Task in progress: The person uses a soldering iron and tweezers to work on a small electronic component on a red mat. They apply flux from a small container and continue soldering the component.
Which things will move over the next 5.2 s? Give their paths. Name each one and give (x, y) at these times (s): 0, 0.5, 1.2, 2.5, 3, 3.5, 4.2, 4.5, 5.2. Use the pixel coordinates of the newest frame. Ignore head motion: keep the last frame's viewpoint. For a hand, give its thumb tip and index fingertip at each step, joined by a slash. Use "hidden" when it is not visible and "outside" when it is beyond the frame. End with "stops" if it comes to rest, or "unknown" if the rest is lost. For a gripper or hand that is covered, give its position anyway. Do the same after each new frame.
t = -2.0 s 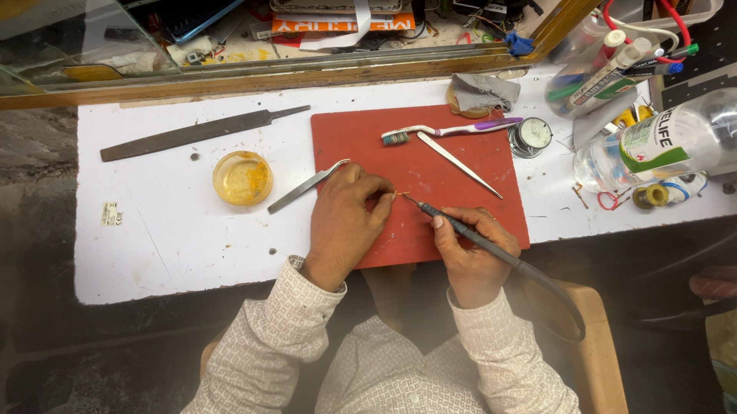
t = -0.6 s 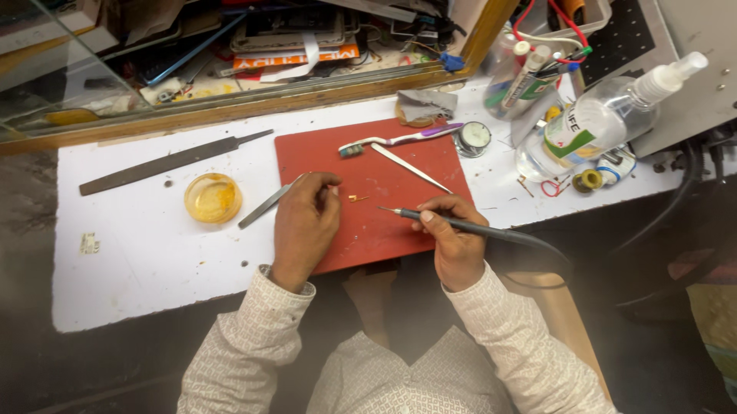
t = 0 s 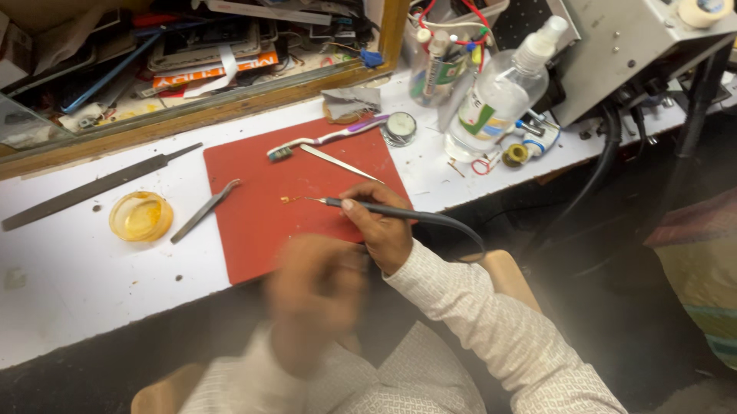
soldering iron: (371, 208) (370, 202) (372, 203) (335, 209) (348, 195) (373, 191) (361, 186) stops
yellow solder wire spool: (516, 154) (506, 145) hidden (295, 221) (283, 209) (282, 211) (293, 215) stops
left hand: (348, 266)/(346, 250) (565, 184)/(557, 174) (574, 161)/(573, 155) (282, 223)/(276, 202) (272, 213)/(267, 197) (273, 212)/(266, 207) (277, 217)/(267, 213) stops
right hand: (346, 204)/(346, 198) (347, 201)/(345, 199) (347, 200)/(345, 198) (303, 215)/(302, 204) (333, 200)/(328, 186) (373, 184)/(361, 179) (357, 168)/(348, 187) stops

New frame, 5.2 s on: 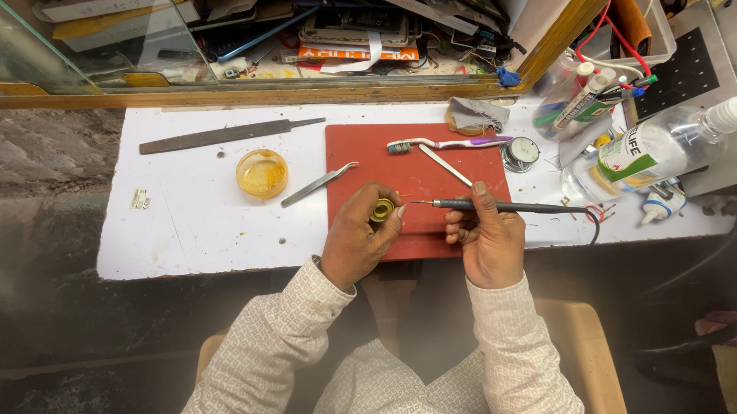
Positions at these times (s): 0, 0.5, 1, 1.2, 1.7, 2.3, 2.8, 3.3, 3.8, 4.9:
soldering iron: (481, 205) (481, 206) (483, 206) (489, 215) (478, 212) (463, 221) stops
yellow solder wire spool: (381, 210) (381, 211) (374, 207) (359, 195) (375, 191) (381, 196) stops
left hand: (402, 210)/(394, 206) (401, 211)/(394, 207) (394, 204)/(387, 201) (384, 197)/(373, 191) (389, 188)/(389, 183) (393, 194)/(391, 190) stops
right hand: (484, 187)/(464, 204) (483, 188)/(462, 203) (486, 189)/(466, 201) (486, 201)/(472, 205) (465, 205)/(461, 199) (444, 212)/(447, 204) stops

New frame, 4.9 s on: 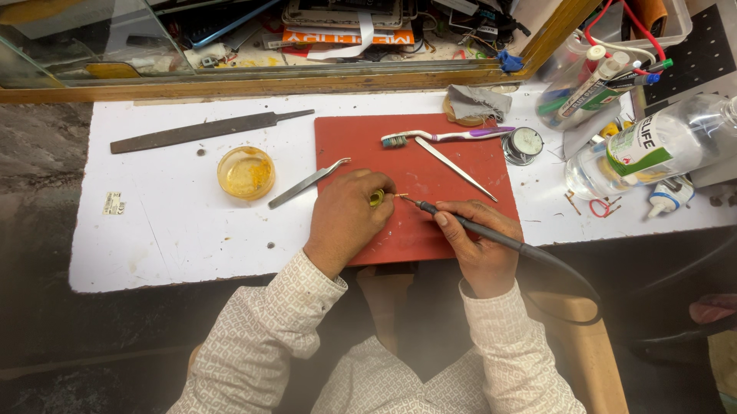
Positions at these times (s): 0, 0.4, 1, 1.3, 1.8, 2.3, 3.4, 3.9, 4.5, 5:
soldering iron: (463, 223) (467, 222) (463, 222) (463, 222) (464, 222) (468, 221) (476, 200) (470, 202) stops
yellow solder wire spool: (377, 197) (376, 197) (376, 197) (376, 197) (376, 197) (377, 196) (372, 173) stops
left hand: (389, 198)/(389, 193) (389, 197)/(388, 193) (390, 198)/(389, 193) (390, 198)/(389, 194) (389, 198)/(388, 192) (389, 198)/(385, 193) (387, 193)/(379, 183) stops
right hand: (440, 214)/(443, 204) (445, 213)/(447, 203) (439, 213)/(442, 203) (437, 212)/(441, 202) (438, 212)/(441, 201) (447, 211)/(448, 202) (452, 200)/(450, 188) (443, 202)/(442, 190) stops

